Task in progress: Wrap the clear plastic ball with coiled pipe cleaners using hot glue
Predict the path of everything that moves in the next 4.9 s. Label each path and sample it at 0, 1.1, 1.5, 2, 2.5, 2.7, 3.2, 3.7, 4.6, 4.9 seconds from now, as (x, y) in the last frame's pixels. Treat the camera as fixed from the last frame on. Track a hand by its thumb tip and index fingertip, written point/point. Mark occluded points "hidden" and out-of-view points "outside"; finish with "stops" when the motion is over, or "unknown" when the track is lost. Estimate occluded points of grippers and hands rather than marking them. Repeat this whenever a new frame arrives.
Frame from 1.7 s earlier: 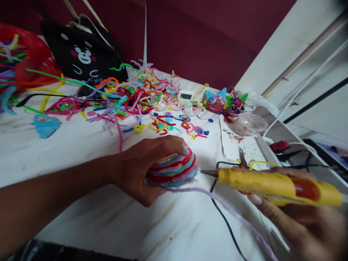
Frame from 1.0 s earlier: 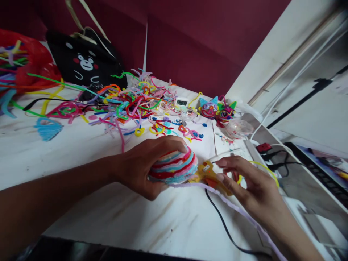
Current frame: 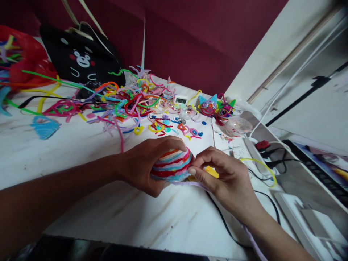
striped pipe-cleaner-wrapped ball: (173, 165) (175, 158) stops
long lavender pipe cleaner: (196, 185) (218, 205) (222, 205) (250, 164) (257, 187) (246, 193) (247, 192) (249, 188) (256, 184) (257, 185)
left hand: (164, 178)/(189, 154) (168, 174)/(187, 150) (168, 170)/(186, 145) (170, 172)/(184, 144) (171, 171)/(184, 146) (171, 172)/(185, 148) (174, 172)/(183, 147) (181, 167)/(182, 150) (181, 178)/(183, 140) (183, 182)/(185, 140)
right hand: (190, 169)/(193, 171) (187, 167)/(188, 172) (193, 161)/(188, 169) (184, 172)/(187, 172) (187, 171)/(188, 172) (188, 170)/(189, 170) (187, 166)/(191, 167) (185, 165)/(191, 165) (184, 170)/(192, 167) (185, 170)/(192, 167)

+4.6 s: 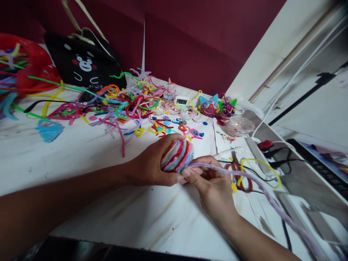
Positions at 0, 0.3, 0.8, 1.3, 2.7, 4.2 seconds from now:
long lavender pipe cleaner: (258, 185) (259, 186) (264, 178) (271, 175) (257, 195) (251, 213)
left hand: (181, 179)/(183, 141) (184, 183)/(186, 141) (183, 182)/(188, 149) (182, 174)/(186, 149) (179, 185)/(190, 152) (175, 178)/(187, 149)
right hand: (184, 171)/(193, 168) (185, 171)/(193, 168) (186, 169)/(190, 169) (189, 169)/(194, 167) (201, 190)/(186, 173) (239, 171)/(238, 170)

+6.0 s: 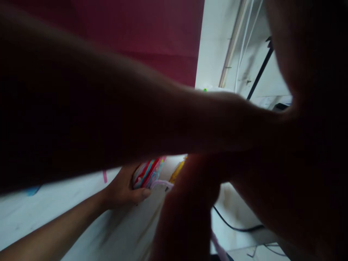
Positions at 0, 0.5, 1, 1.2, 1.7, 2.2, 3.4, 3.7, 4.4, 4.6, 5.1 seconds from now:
striped pipe-cleaner-wrapped ball: hidden hidden (147, 173) (147, 173) (146, 172) (143, 172) (154, 152) (156, 154) (159, 157) stops
red-handled scissors: hidden hidden (212, 157) (220, 157) (225, 152) (236, 131) (187, 171) (184, 173) (182, 175) (184, 178) (181, 180)
bent yellow pipe cleaner: (228, 144) (228, 144) (228, 144) (228, 144) (248, 128) (215, 140) stops

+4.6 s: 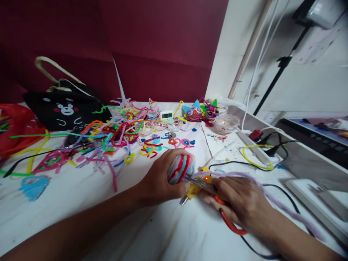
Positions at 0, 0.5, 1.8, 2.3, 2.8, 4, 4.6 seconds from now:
striped pipe-cleaner-wrapped ball: (181, 169) (181, 167) (174, 161) (168, 156) (168, 156) (170, 157) (170, 158)
yellow hot glue gun: (199, 183) (199, 183) (205, 181) (222, 171) (263, 91) (238, 162) (237, 170)
red-handled scissors: (216, 194) (217, 197) (219, 156) stops
left hand: (184, 184)/(189, 156) (183, 183)/(188, 158) (181, 171)/(179, 147) (175, 161)/(171, 142) (175, 162)/(172, 142) (178, 169)/(174, 144) (178, 171)/(175, 145)
right hand: (208, 198)/(214, 197) (207, 199)/(213, 200) (219, 190)/(217, 189) (233, 180)/(225, 182) (270, 121)/(251, 126) (225, 178)/(229, 171) (228, 181)/(226, 174)

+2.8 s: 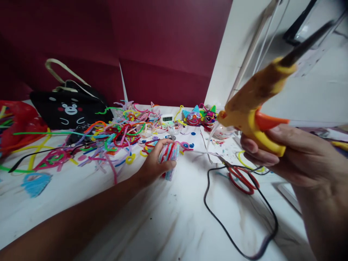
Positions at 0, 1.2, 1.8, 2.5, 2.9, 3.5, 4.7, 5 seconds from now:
yellow hot glue gun: (256, 102) (232, 163) (228, 170) (228, 172) (227, 173) (227, 174) (226, 182) (227, 181)
left hand: (176, 162)/(173, 144) (178, 169)/(175, 146) (178, 171)/(176, 146) (179, 170)/(176, 147) (180, 171)/(177, 147) (181, 170)/(178, 149) stops
right hand: (260, 128)/(244, 131) (222, 178)/(226, 172) (225, 181)/(222, 175) unknown

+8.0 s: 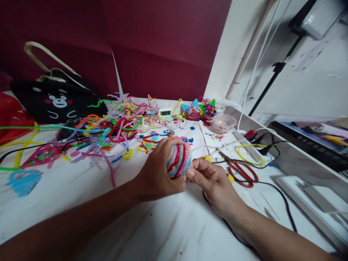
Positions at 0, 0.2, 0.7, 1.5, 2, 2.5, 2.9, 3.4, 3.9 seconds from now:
striped pipe-cleaner-wrapped ball: (179, 160) (180, 162) (180, 163) (182, 162) (188, 154) (189, 154) (182, 160) (181, 166) (180, 168)
left hand: (180, 172)/(185, 145) (181, 175)/(185, 148) (179, 176)/(185, 151) (186, 177)/(189, 145) (170, 141)/(172, 135) (175, 142)/(188, 145) (183, 161)/(183, 147) (178, 167)/(180, 159) (174, 163)/(182, 167)
right hand: (186, 170)/(189, 176) (187, 172)/(190, 179) (195, 166)/(192, 184) (191, 173)/(191, 176) (207, 157)/(206, 165) (207, 160)/(205, 165) (200, 169)/(198, 173) (198, 174)/(198, 181) (195, 176)/(193, 182)

